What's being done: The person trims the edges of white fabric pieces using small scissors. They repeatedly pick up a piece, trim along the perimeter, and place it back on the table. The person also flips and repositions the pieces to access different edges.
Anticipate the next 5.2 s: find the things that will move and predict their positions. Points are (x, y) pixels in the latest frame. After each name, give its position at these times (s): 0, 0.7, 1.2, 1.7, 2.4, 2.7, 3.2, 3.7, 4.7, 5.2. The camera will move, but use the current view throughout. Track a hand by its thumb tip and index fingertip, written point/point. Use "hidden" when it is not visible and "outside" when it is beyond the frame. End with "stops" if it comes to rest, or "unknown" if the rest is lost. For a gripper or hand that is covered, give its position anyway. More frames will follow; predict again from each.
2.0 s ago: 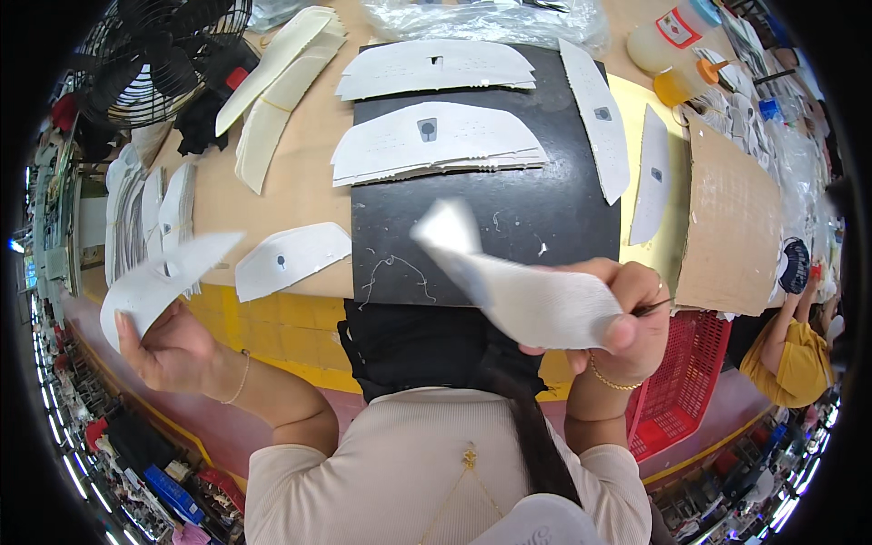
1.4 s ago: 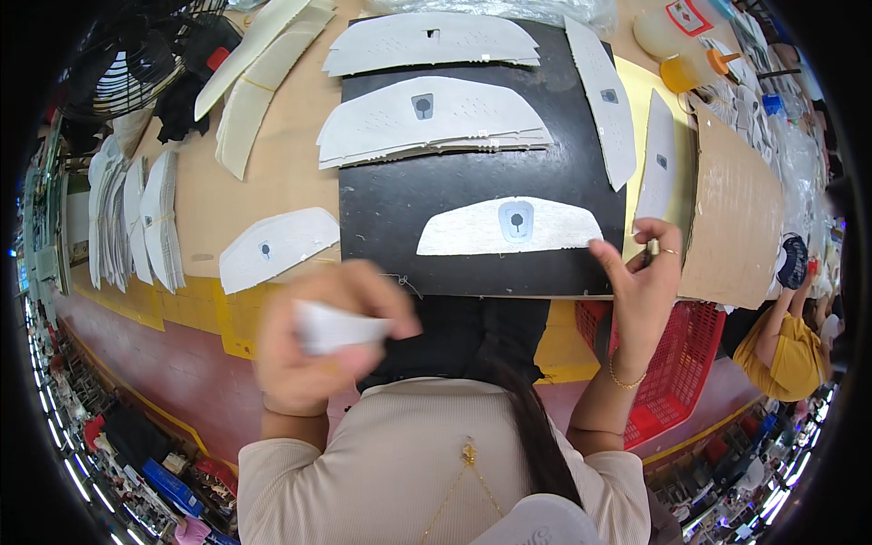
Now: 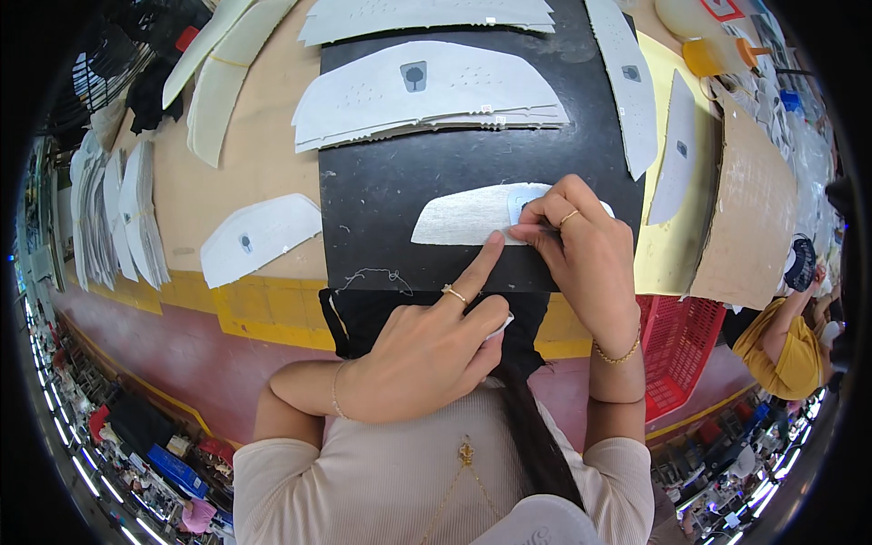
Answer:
pale grey fabric piece with cutout: (500, 326) (489, 328) (476, 348) (495, 386) (513, 373) (491, 346) (491, 312) (511, 257) (507, 223) (506, 222)
small purple thread scissors: (649, 287) (645, 265) (616, 201) stops
left hand: (491, 335)/(484, 324) (480, 341)/(471, 332) (489, 372)/(487, 341) (483, 404)/(491, 379) (489, 385)/(500, 369) (451, 356)/(445, 334) (446, 318)/(420, 310) (465, 256)/(432, 257) (462, 223)/(433, 219) (461, 222)/(434, 220)
right hand: (520, 226)/(536, 220) (613, 263)/(645, 226) (542, 318)/(545, 277) (559, 404)/(569, 392) (530, 395)/(520, 354) (539, 353)/(541, 337) (551, 329)/(554, 303) (571, 267)/(584, 242) (563, 224)/(578, 201) (560, 223)/(577, 198)

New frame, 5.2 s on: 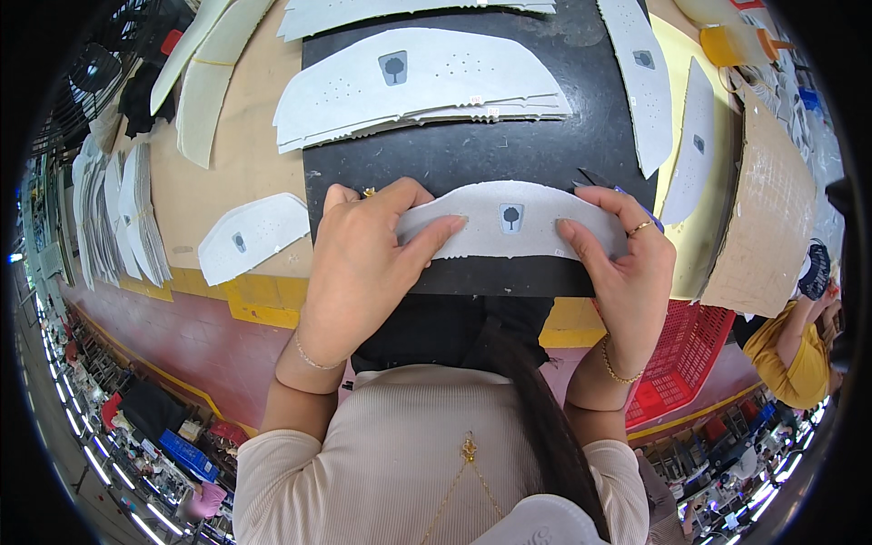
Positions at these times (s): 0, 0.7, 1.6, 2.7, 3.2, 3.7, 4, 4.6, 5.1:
left hand: (455, 221)/(427, 219) (455, 220)/(426, 218) (456, 219)/(425, 216) (465, 274)/(495, 233) (461, 284)/(494, 233) (464, 273)/(480, 249) (466, 268)/(487, 245) (467, 286)/(499, 243) (444, 277)/(464, 235)
right hand: (564, 222)/(583, 195) (567, 219)/(583, 195) (569, 222)/(582, 195) (547, 270)/(538, 220) (560, 253)/(534, 198) (560, 258)/(533, 203) (551, 251)/(528, 196) (554, 286)/(529, 236) (570, 269)/(560, 233)

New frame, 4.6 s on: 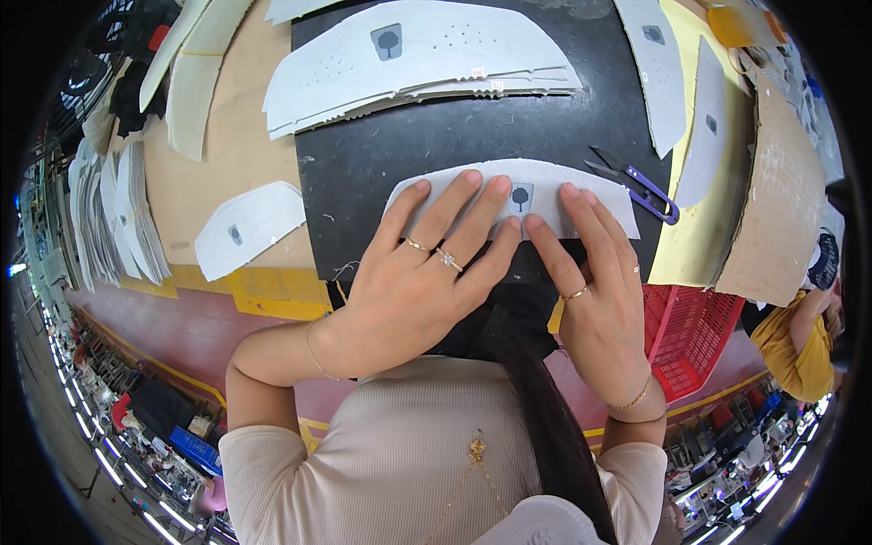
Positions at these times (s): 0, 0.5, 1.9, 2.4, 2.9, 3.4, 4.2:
pale grey fabric piece with cutout: (515, 200) (512, 203) (513, 202) (515, 205) (521, 204) (495, 267) (447, 392)
left hand: (472, 272)/(506, 226) (447, 264)/(468, 218) (468, 228)/(466, 160) (471, 222)/(488, 189) (489, 228)/(504, 199) (481, 210)/(504, 191) (479, 290)/(527, 224)
right hand: (564, 271)/(537, 218) (580, 254)/(570, 215) (563, 219)/(565, 168) (546, 224)/(534, 172) (534, 227)/(532, 208) (533, 326)/(534, 330) (494, 422)/(500, 417)

